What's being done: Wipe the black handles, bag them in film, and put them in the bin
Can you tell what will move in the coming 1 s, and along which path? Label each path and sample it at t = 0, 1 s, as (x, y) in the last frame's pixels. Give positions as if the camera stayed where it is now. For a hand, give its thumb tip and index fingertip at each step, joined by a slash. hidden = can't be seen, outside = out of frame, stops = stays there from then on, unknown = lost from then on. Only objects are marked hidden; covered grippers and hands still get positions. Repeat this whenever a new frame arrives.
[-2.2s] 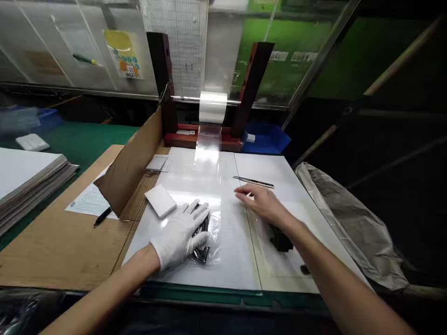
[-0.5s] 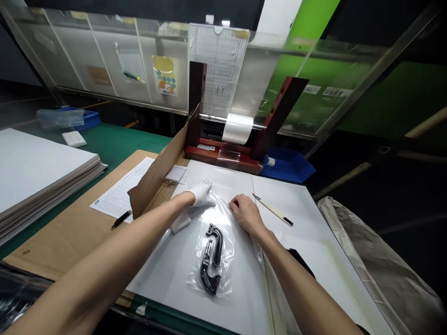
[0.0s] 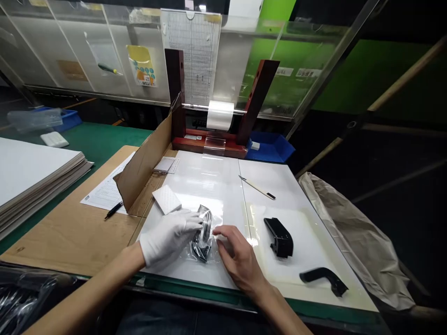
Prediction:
left hand: (203, 231)/(211, 237) (207, 266)/(213, 233)
right hand: (223, 241)/(213, 236) (218, 222)/(204, 203)

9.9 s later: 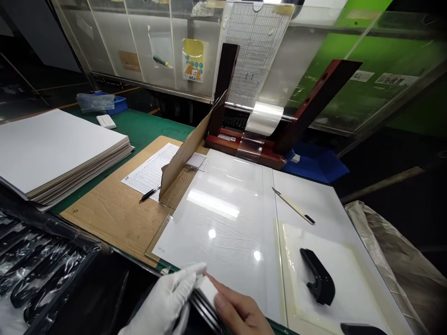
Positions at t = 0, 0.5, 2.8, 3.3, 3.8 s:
white sponge pad: (208, 290) (207, 275) (208, 282) (202, 267) (204, 256)
black curved handle: (203, 312) (186, 298) (185, 298) (175, 291) (179, 289)
left hand: (197, 267)/(198, 256) (190, 274)/(195, 273) (196, 284)/(198, 289) (195, 295)/(196, 276) (193, 287)/(195, 263)
right hand: (220, 291)/(205, 275) (215, 283)/(204, 263) (195, 315)/(185, 293) (192, 296)/(182, 276) (196, 281)/(190, 258)

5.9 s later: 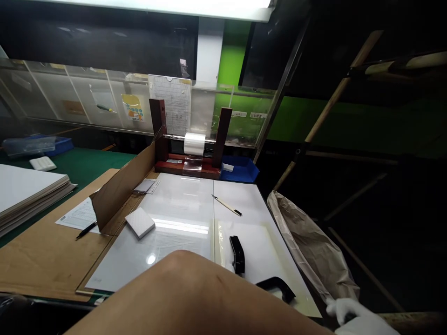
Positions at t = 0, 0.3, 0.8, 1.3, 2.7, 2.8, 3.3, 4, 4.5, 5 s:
black curved handle: hidden hidden (146, 253) (133, 261) (177, 232) stops
black curved handle: (236, 255) (236, 255) (236, 255) (236, 255) (236, 255) (236, 255) (236, 255) (234, 259) (176, 290) (96, 296)

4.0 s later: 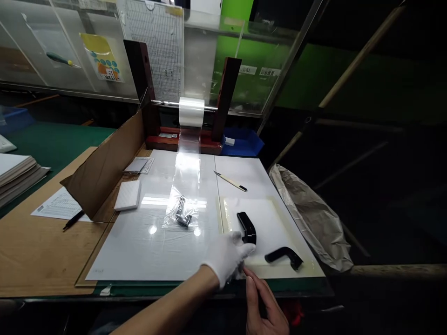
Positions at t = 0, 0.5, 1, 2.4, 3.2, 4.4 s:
white sponge pad: (128, 195) (128, 195) (128, 195) (142, 293) (164, 254) (134, 289)
black curved handle: (244, 234) (190, 276) (96, 293) hidden (136, 297) hidden
left hand: (253, 244)/(244, 236) (174, 269)/(182, 299) (86, 299)/(103, 285) unknown
right hand: (247, 278)/(243, 270) (224, 268)/(212, 270) (124, 229)/(134, 224) (145, 289)/(135, 270) (148, 284)/(135, 275) (142, 291)/(122, 283)

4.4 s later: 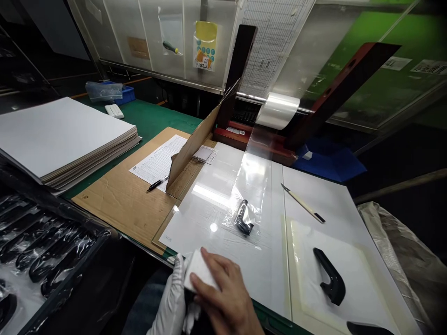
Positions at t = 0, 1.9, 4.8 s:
white sponge pad: (199, 274) hidden (195, 261)

